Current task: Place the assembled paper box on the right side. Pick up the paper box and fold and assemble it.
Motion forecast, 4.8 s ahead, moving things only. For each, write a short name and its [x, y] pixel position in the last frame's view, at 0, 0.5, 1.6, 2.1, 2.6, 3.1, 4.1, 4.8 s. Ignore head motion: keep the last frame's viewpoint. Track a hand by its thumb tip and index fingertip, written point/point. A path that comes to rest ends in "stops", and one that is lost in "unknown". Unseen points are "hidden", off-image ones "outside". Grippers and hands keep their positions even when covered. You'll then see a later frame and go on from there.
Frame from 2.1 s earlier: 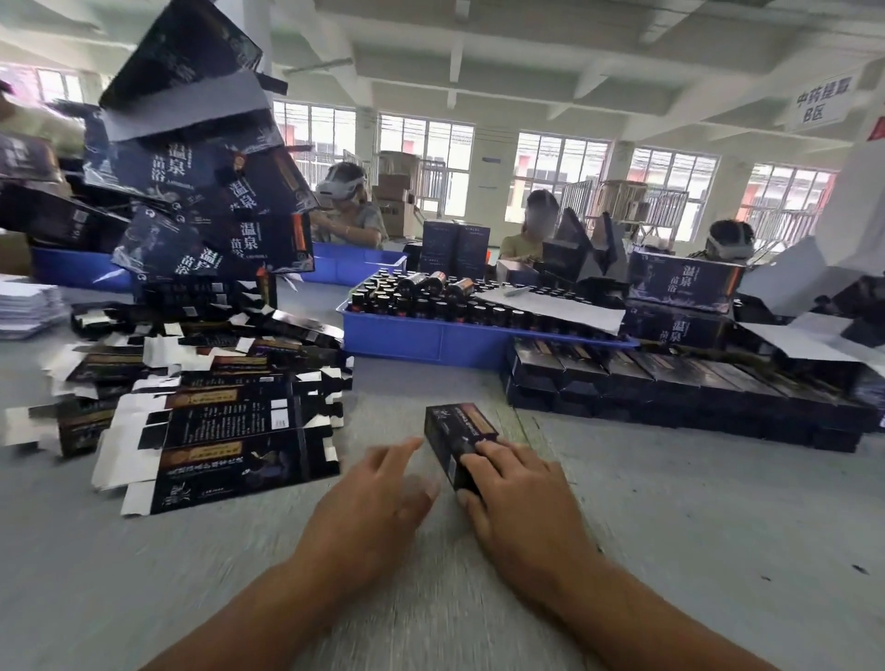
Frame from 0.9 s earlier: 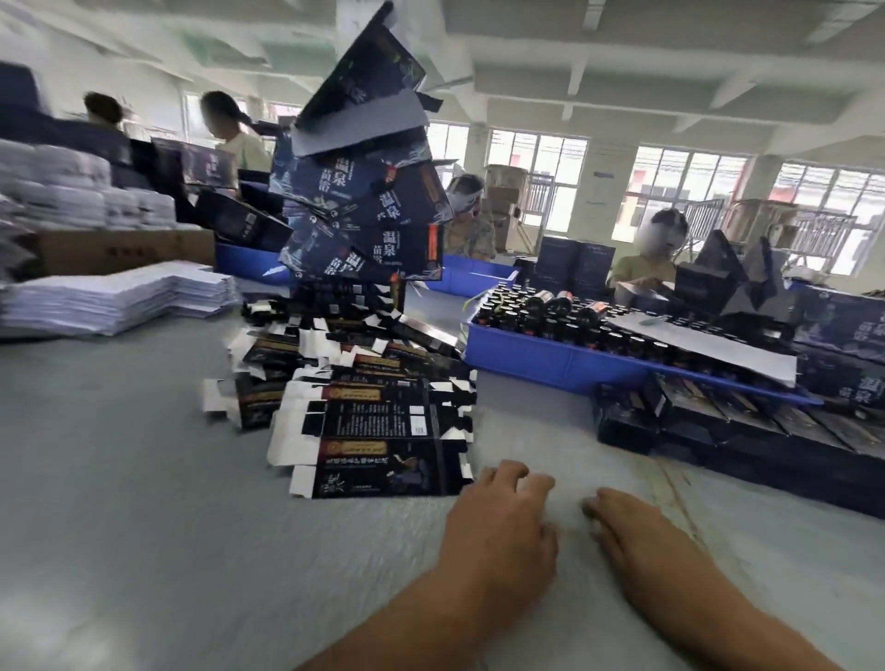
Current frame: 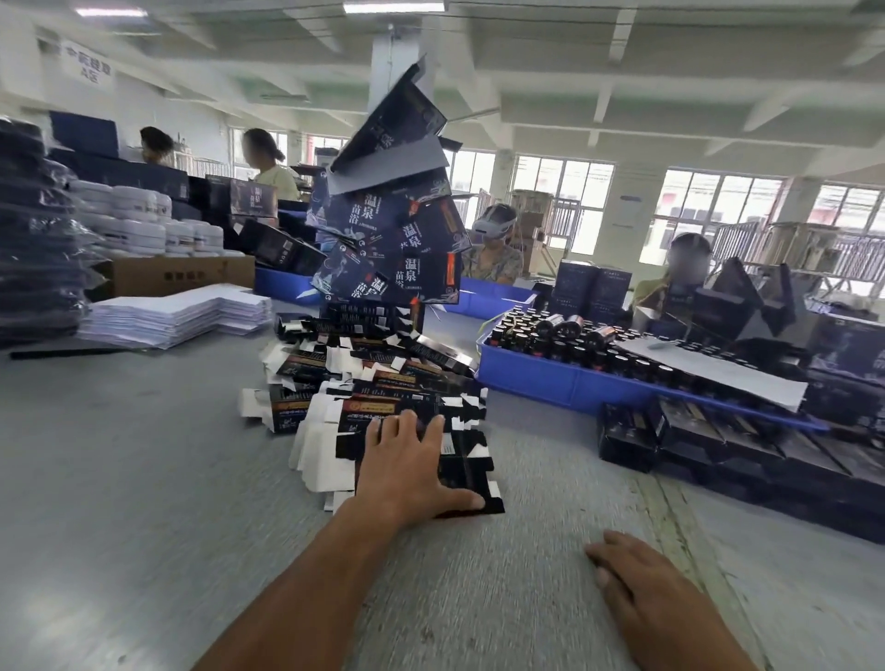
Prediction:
small black paper box: [408, 468] [419, 468] [593, 554] [612, 551] [624, 544] [615, 538] [610, 520] [632, 545]
left hand: [482, 495]/[437, 411] [487, 446]/[466, 405] [648, 654]/[628, 493] [643, 630]/[644, 489] [638, 610]/[651, 526] [616, 606]/[647, 523] [608, 580]/[639, 522] [642, 610]/[651, 485]
right hand: [597, 550]/[580, 513] [600, 554]/[589, 527] [682, 538]/[666, 538] [661, 557]/[659, 529] [680, 548]/[704, 487] [679, 554]/[659, 509] [677, 570]/[677, 498] [671, 558]/[681, 544]

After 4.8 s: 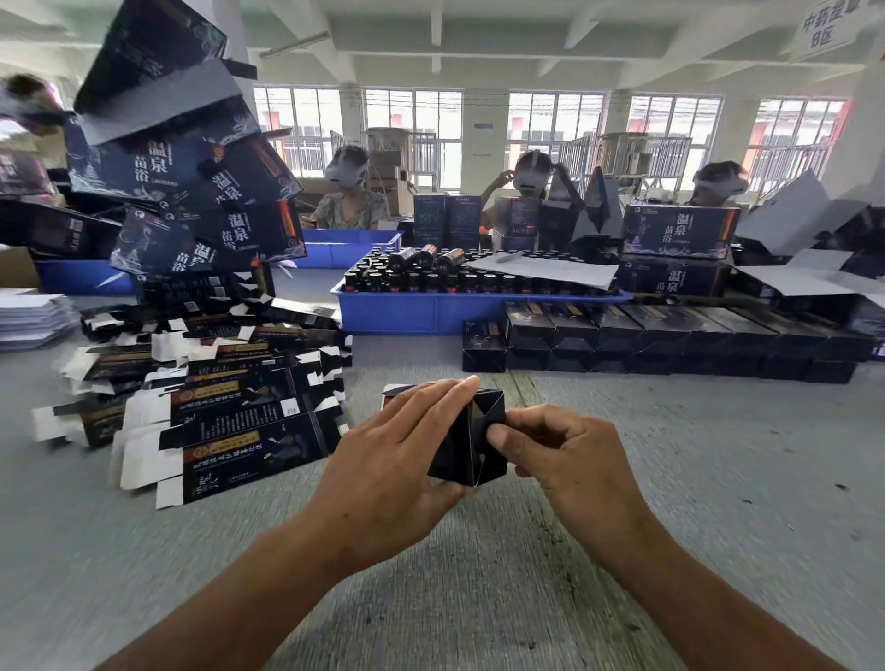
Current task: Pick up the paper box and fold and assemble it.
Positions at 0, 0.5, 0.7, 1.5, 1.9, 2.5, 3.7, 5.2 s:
small black paper box: [449, 433] [451, 432] [454, 437] [466, 436] [470, 446] [470, 451] [476, 453] [428, 432]
left hand: [474, 484]/[466, 377] [473, 487]/[465, 376] [479, 486]/[471, 378] [459, 428]/[444, 373] [460, 427]/[433, 368] [447, 401]/[459, 378] [453, 411]/[447, 386] [398, 393]/[390, 360]
right hand: [491, 433]/[495, 419] [490, 430]/[492, 416] [474, 436]/[493, 381] [486, 433]/[501, 386] [496, 427]/[514, 373] [516, 402]/[495, 357] [523, 394]/[510, 367] [419, 534]/[430, 428]

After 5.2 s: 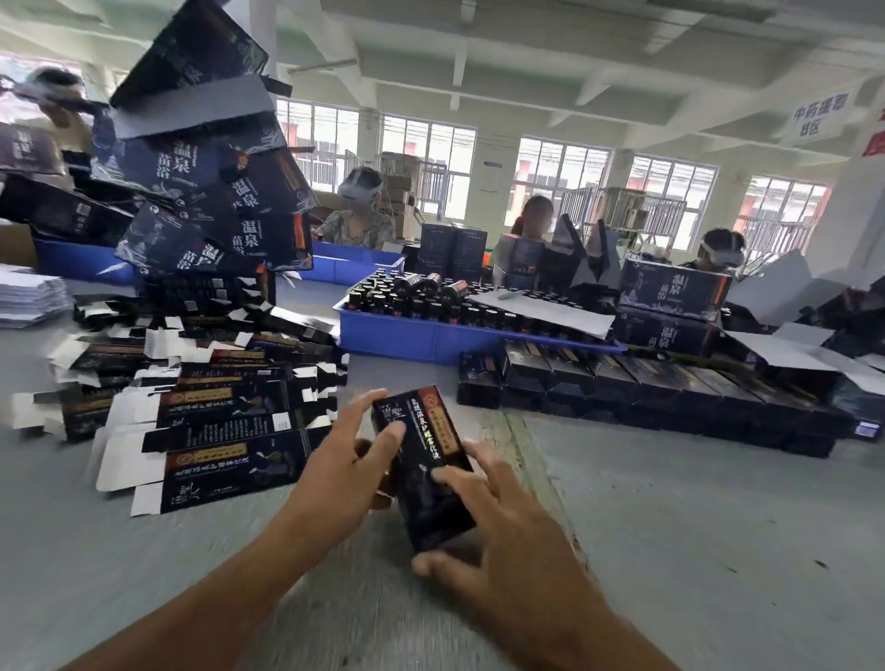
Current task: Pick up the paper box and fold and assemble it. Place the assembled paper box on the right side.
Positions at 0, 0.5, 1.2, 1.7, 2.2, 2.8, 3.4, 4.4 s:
small black paper box: [426, 466] [459, 411] [484, 357] stops
small black paper box: [221, 462] [221, 462] [221, 462] [221, 462] [223, 453] [272, 466] [418, 507] [447, 482]
left hand: [399, 423]/[394, 388] [419, 467]/[417, 439] [431, 473]/[429, 455] [416, 474]/[418, 469] [311, 433]/[267, 392] [363, 419]/[333, 403] [479, 592]/[468, 429] [481, 539]/[457, 420]
right hand: [408, 573]/[429, 463] [447, 443]/[472, 404] [448, 368]/[479, 347] [426, 483]/[425, 455] [423, 495]/[422, 469] [428, 487]/[428, 465] [497, 469]/[486, 479] [496, 470]/[487, 426]

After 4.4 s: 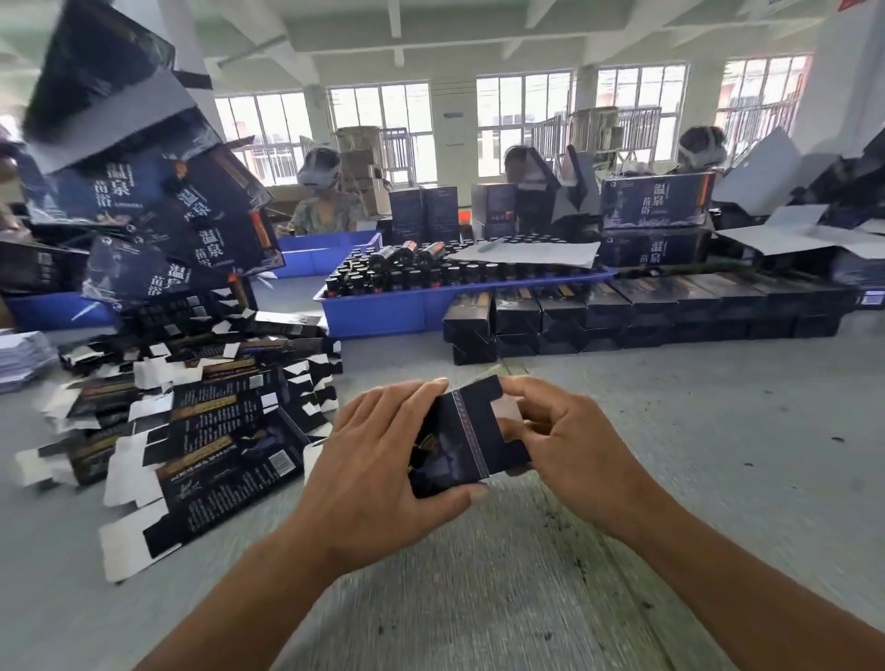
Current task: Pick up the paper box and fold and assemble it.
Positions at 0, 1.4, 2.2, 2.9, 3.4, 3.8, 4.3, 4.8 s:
small black paper box: [436, 443] [419, 419] [428, 422] [435, 427] [441, 431] [441, 431] [457, 435] [445, 413]
left hand: [486, 490]/[443, 380] [432, 471]/[449, 410] [444, 472]/[459, 411] [461, 472]/[439, 363] [467, 479]/[448, 372] [471, 475]/[449, 369] [487, 471]/[462, 366] [403, 380]/[369, 361]
right hand: [493, 420]/[473, 380] [452, 480]/[456, 378] [468, 445]/[475, 365] [478, 419]/[477, 403] [481, 420]/[482, 412] [485, 416]/[487, 414] [458, 443]/[478, 353] [488, 457]/[495, 412]

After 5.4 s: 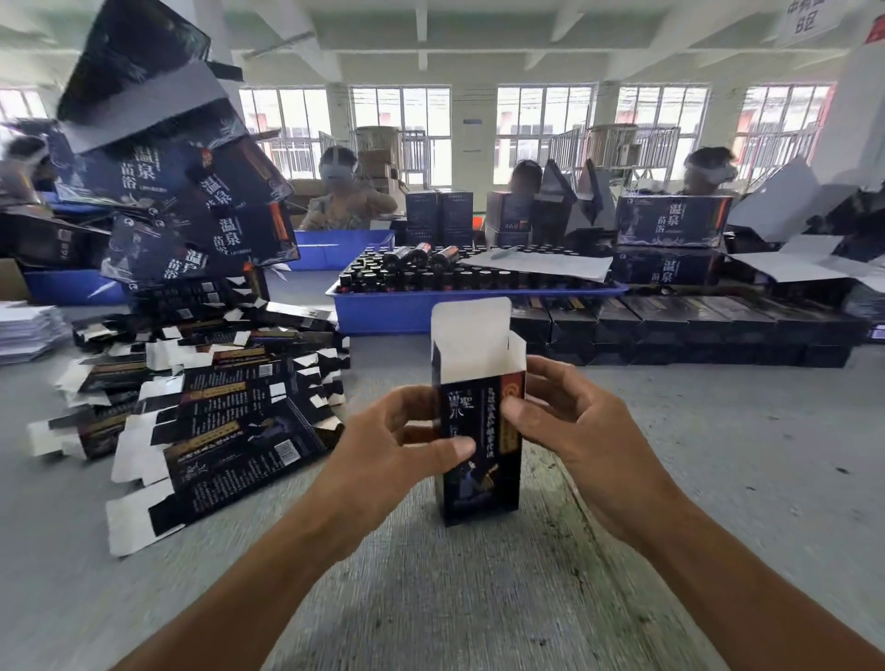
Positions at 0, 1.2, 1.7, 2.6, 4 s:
small black paper box: [478, 440] [480, 457] [474, 456] [474, 455] [406, 395]
left hand: [469, 451]/[452, 402] [448, 410]/[458, 388] [448, 407]/[448, 385] [442, 405]/[458, 381] [401, 426]/[370, 380]
right hand: [504, 410]/[513, 362] [521, 392]/[508, 376] [520, 389]/[508, 363] [517, 392]/[502, 382] [505, 433]/[506, 400]

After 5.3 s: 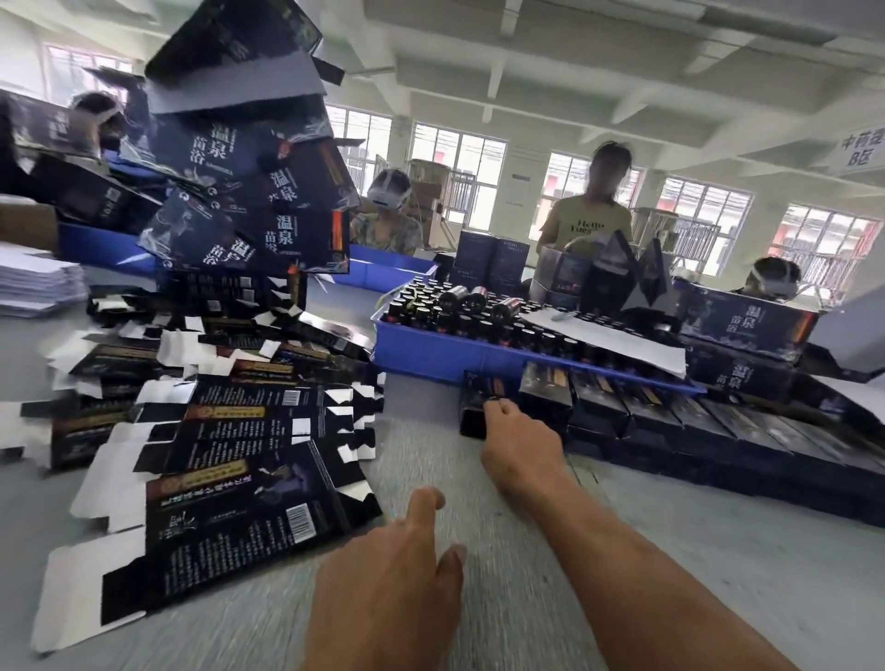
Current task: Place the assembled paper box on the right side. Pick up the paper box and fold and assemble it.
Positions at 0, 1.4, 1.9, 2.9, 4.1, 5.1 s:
small black paper box: [221, 528] [252, 504] [383, 589] [519, 595] [541, 585] [533, 568]
left hand: [471, 526]/[450, 481] [360, 524]/[304, 408] [489, 537]/[464, 468] [537, 663]/[523, 472] [562, 661]/[569, 547] [531, 632]/[555, 539]
right hand: [506, 436]/[490, 404] [491, 562]/[474, 521] [532, 541]/[513, 536] [612, 560]/[613, 555] [601, 568]/[635, 489] [579, 607]/[580, 508]

